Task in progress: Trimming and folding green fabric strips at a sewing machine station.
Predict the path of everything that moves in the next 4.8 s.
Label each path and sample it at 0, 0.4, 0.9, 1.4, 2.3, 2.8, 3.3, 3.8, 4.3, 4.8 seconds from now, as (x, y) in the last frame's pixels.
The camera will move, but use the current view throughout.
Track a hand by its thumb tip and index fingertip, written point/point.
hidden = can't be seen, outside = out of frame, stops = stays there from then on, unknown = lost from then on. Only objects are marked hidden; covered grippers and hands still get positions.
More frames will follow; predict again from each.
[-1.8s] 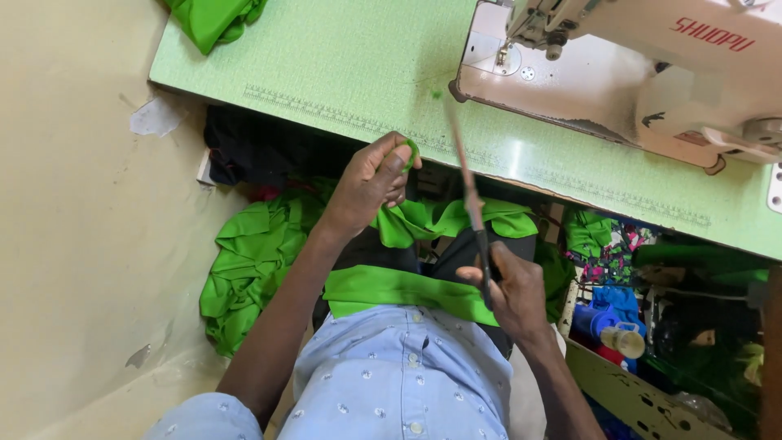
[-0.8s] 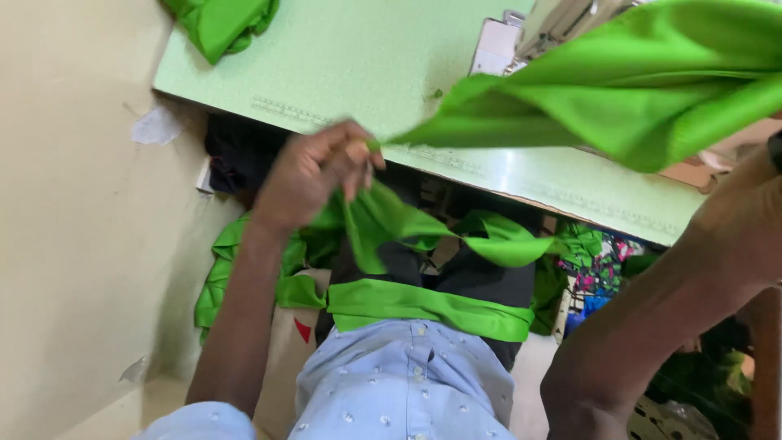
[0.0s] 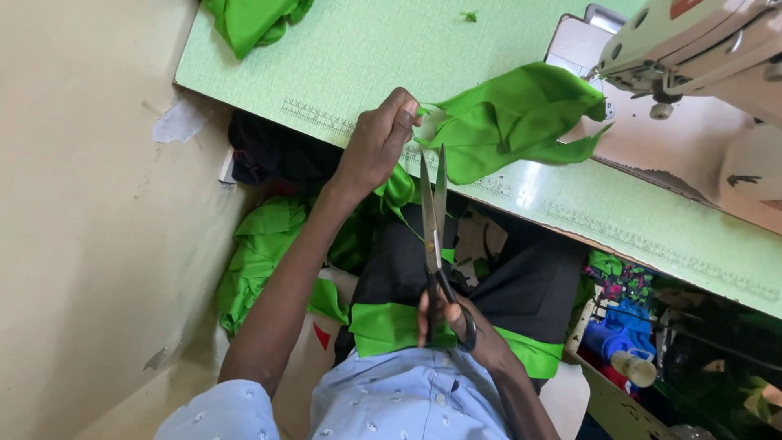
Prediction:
large black-handled scissors: (434, 253) (446, 179) (464, 180) (429, 229) (455, 225) (574, 149) (629, 155) (540, 127) outside (549, 184)
green fabric strip: (396, 183) (392, 180) (390, 182) (397, 180) (395, 214) (485, 228) (513, 273) (512, 249) (647, 163) (500, 146)
green fabric strip: hidden hidden hidden hidden hidden hidden hidden hidden (428, 248) (403, 212)
left hand: (410, 106)/(420, 125) (407, 112)/(414, 125) (397, 111)/(401, 126) (393, 119)/(399, 119) (413, 156)/(415, 171) (466, 164)/(504, 124) (498, 182)/(527, 180) (505, 176)/(506, 128) (412, 203)/(427, 212) (407, 132)/(411, 144)
right hand: (442, 312)/(409, 314) (446, 225)/(427, 237) (460, 227)/(453, 247) (428, 290)/(421, 294) (445, 291)/(459, 292) (472, 220)/(508, 207) (524, 201)/(537, 203) (481, 209)/(506, 200) outside (501, 244)/(499, 266)

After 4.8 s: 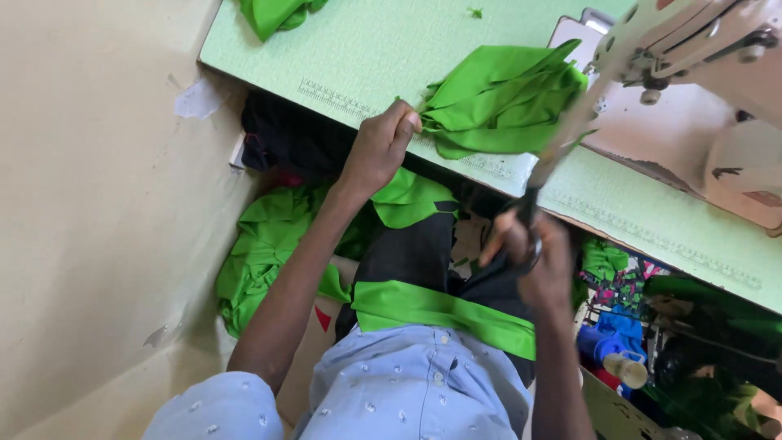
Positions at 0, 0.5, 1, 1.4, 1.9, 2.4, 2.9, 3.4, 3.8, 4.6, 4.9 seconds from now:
large black-handled scissors: (545, 165) (432, 209) (452, 164) (453, 177) (446, 225) (507, 171) (595, 82) (661, 97) (430, 237) (431, 237) (432, 219)
green fabric strip: (407, 196) (402, 197) (405, 193) (401, 195) (401, 202) (409, 182) (493, 147) (497, 100) stops
left hand: (414, 116)/(417, 130) (405, 118)/(414, 126) (404, 141)/(407, 148) (397, 122)/(398, 141) (407, 147)/(411, 159) (393, 132)/(438, 125) (487, 209)/(494, 210) (401, 131)/(405, 150) (388, 133)/(396, 149) (374, 147)/(382, 107) (391, 159)/(376, 95)
right hand: (500, 221)/(497, 244) (435, 253)/(419, 268) (460, 213)/(443, 228) (456, 224)/(450, 245) (444, 288)/(453, 278) (470, 246)/(493, 239) (537, 117)/(557, 106) (593, 127)/(608, 126) (446, 291)/(422, 297) (441, 294)/(435, 294) (433, 282)/(452, 275)

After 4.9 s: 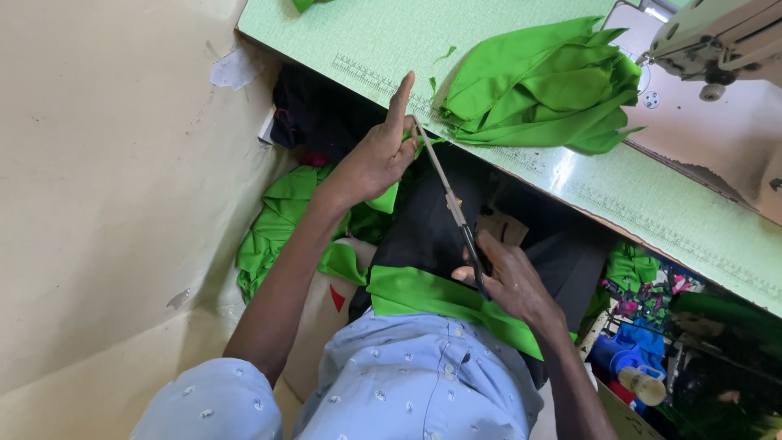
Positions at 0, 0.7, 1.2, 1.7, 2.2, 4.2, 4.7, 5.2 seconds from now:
large black-handled scissors: (456, 208) (469, 231) (458, 223) (561, 144) (634, 115) hidden hidden hidden
green fabric strip: (389, 189) (384, 198) (385, 200) (437, 201) (430, 132) (499, 76) stops
green fabric strip: hidden hidden hidden hidden hidden (305, 99) (214, 100) (317, 87)
left hand: (419, 141)/(410, 73) (416, 164)/(418, 82) (417, 169)/(414, 82) (445, 121)/(485, 101) (389, 39)/(409, 29) (272, 78)/(280, 91) (195, 77)/(214, 75) (286, 50)/(308, 50)
right hand: (451, 272)/(470, 267) (479, 299)/(503, 287) (461, 283)/(495, 283) (479, 217)/(511, 191) (546, 198)/(560, 191) unknown

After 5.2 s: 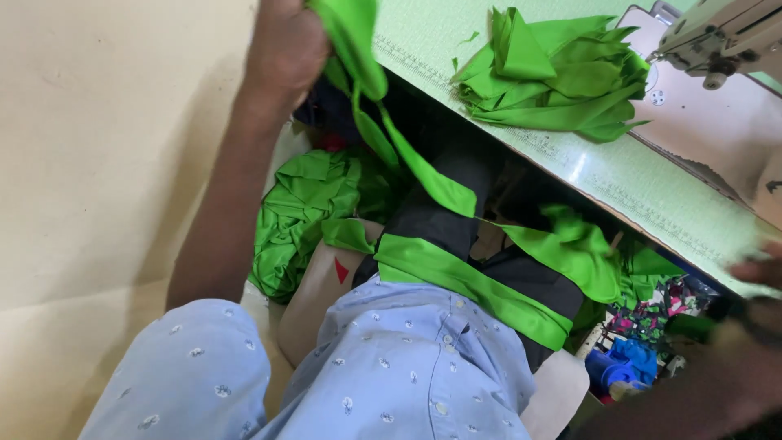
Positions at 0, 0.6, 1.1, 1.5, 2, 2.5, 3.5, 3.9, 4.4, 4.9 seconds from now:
large black-handled scissors: hidden (761, 252) (687, 145) (599, 75) (694, 101) (602, 133) (541, 164) (589, 80) outside (480, 187)
green fabric strip: (352, 43) (402, 103) (461, 129) (497, 149) (509, 163) (454, 141) (415, 125) (486, 150) (644, 34) (547, 50)
green fabric strip: hidden hidden hidden hidden hidden hidden hidden hidden (417, 174) (425, 139)
left hand: (328, 4)/(348, 6) (434, 59)/(437, 67) (479, 96)/(476, 104) (496, 148)/(508, 130) (517, 149)/(521, 157) (471, 117)/(468, 136) (426, 98)/(447, 125) (482, 127)/(509, 85) (434, 91)/(437, 112) (452, 72)/(454, 88)
right hand: (759, 269)/(727, 231) (726, 172)/(751, 165) (577, 187)/(594, 179) (514, 149)/(531, 147) (563, 152)/(581, 152) (515, 191)/(528, 193) (485, 233)/(506, 225) (477, 154)/(503, 148) outside (480, 234)/(464, 245)

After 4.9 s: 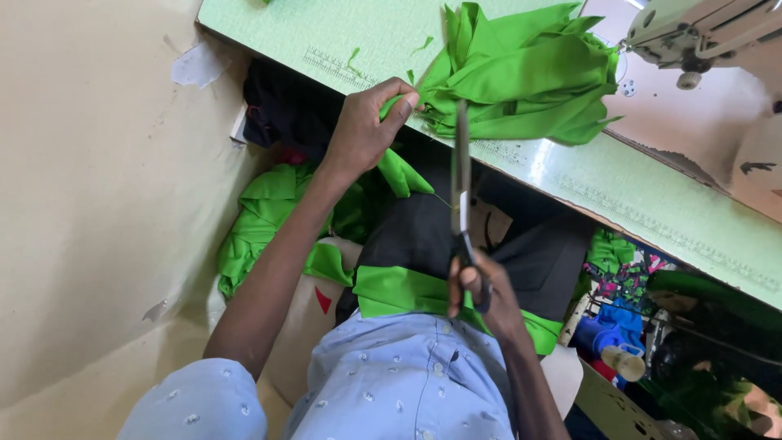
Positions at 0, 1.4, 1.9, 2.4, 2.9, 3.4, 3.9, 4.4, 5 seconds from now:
large black-handled scissors: (462, 214) (440, 226) (470, 225) (554, 117) (780, 71) (466, 224) (458, 158) (437, 209) (450, 237)
green fabric strip: (397, 169) (377, 183) (378, 185) (464, 188) (591, 48) (523, 72) stops
green fabric strip: hidden hidden hidden hidden (398, 209) (396, 190) (393, 189) (399, 192) (394, 207)
left hand: (417, 97)/(421, 109) (395, 143)/(396, 152) (388, 137)/(411, 153) (486, 198)/(500, 139) (408, 128)/(415, 142) (410, 107)/(410, 127) (396, 102)/(397, 120) (411, 115)/(413, 128) (401, 144)/(400, 157)
right hand: (469, 271)/(453, 274) (444, 293)/(445, 297) (458, 292)/(463, 296) (471, 190)/(491, 175) (735, 56)/(752, 62) (471, 278)/(451, 281) (461, 213)/(458, 227) (434, 269)/(430, 269) (452, 303)/(447, 302)

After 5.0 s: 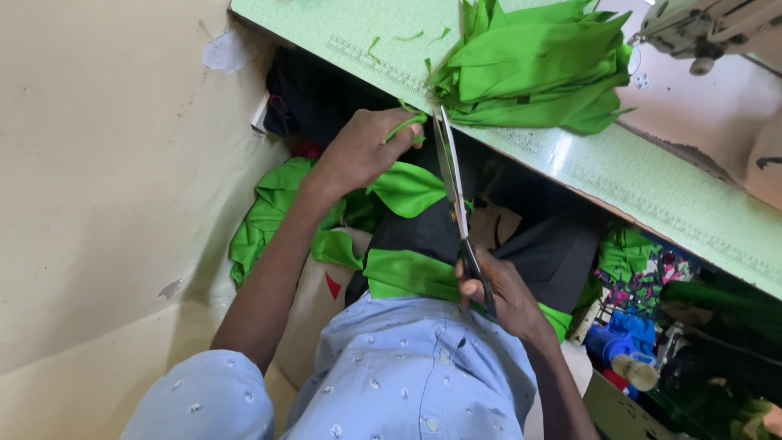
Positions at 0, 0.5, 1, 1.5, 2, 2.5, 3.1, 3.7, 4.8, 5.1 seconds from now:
large black-handled scissors: (459, 218) (443, 229) (471, 199) (462, 199) (527, 170) (580, 83) (630, 86) (636, 97) (472, 158) (451, 216)
green fabric strip: (406, 186) (400, 191) (409, 194) (413, 189) (410, 185) (488, 147) (516, 146) (528, 65) stops
green fabric strip: hidden hidden hidden hidden hidden hidden (396, 170) (387, 153) (379, 158) (375, 161)
left hand: (415, 123)/(413, 138) (404, 143)/(404, 151) (429, 122)/(427, 158) (432, 109)/(428, 149) (408, 99)/(450, 129) (484, 133)/(506, 151) (489, 197)/(492, 194) (432, 85)/(435, 104) (410, 90)/(419, 102) (400, 105)/(409, 122)
right hand: (460, 281)/(454, 282) (448, 291)/(443, 301) (454, 269)/(458, 270) (465, 263)/(446, 259) (484, 242)/(495, 245) (490, 150)/(507, 145) (542, 136)/(575, 130) (565, 151)/(565, 161) (462, 212)/(467, 228) (466, 268)/(454, 276)

